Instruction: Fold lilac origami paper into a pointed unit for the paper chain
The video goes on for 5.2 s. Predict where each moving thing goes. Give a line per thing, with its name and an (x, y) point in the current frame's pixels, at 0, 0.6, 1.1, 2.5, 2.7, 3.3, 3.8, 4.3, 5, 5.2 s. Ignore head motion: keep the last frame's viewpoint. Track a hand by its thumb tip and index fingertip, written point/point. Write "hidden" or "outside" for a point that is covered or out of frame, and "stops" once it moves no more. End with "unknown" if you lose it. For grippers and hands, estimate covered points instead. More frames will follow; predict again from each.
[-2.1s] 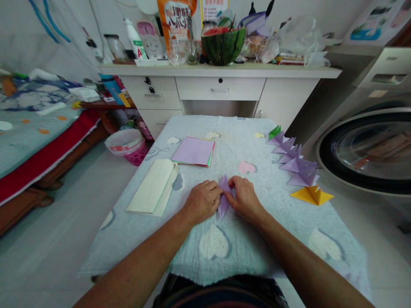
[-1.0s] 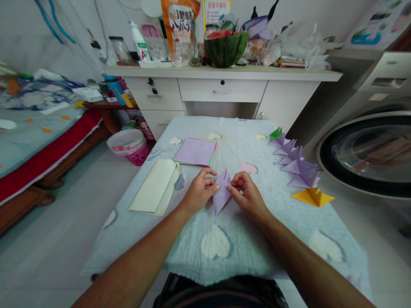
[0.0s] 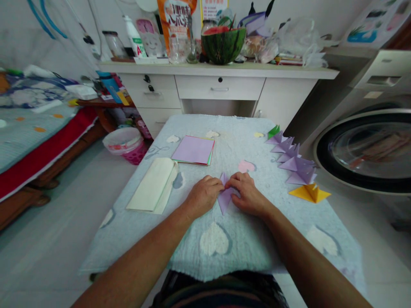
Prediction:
folded lilac origami paper: (224, 193) (223, 187) (224, 183) (223, 182) (223, 181) (223, 183) (224, 184) (224, 192) stops
left hand: (219, 191)/(226, 192) (217, 198)/(224, 191) (221, 189)/(218, 191) (218, 185)/(219, 185) (221, 187)/(219, 184) (217, 188)/(218, 184) (214, 180)/(219, 179) (221, 190)/(219, 188) (225, 189)/(223, 190) (226, 187)/(222, 193)
right hand: (234, 195)/(225, 190) (230, 191)/(228, 191) (229, 189)/(227, 190) (228, 186)/(223, 187) (224, 186)/(224, 187) (233, 187)/(236, 176) (231, 182)/(231, 181) (226, 191)/(229, 184) (224, 185)/(225, 187) (224, 185)/(224, 188)

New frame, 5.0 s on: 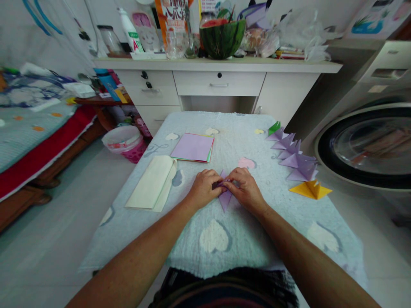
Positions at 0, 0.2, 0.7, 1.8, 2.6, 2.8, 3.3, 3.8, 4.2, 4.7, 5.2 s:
right hand: (224, 182)/(224, 185) (224, 182)/(224, 185) (231, 177)/(228, 175) (230, 182)/(229, 183) (228, 184)/(228, 186) (227, 184)/(227, 186) (228, 182)/(227, 187) (229, 182)/(231, 187) stops

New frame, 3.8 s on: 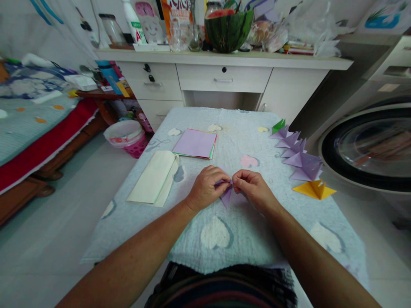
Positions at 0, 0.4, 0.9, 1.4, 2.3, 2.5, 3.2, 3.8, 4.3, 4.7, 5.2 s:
right hand: (232, 179)/(233, 184) (232, 181)/(234, 185) (231, 181)/(233, 185) (231, 181)/(233, 185) (231, 183)/(233, 187) (231, 185)/(233, 188) stops

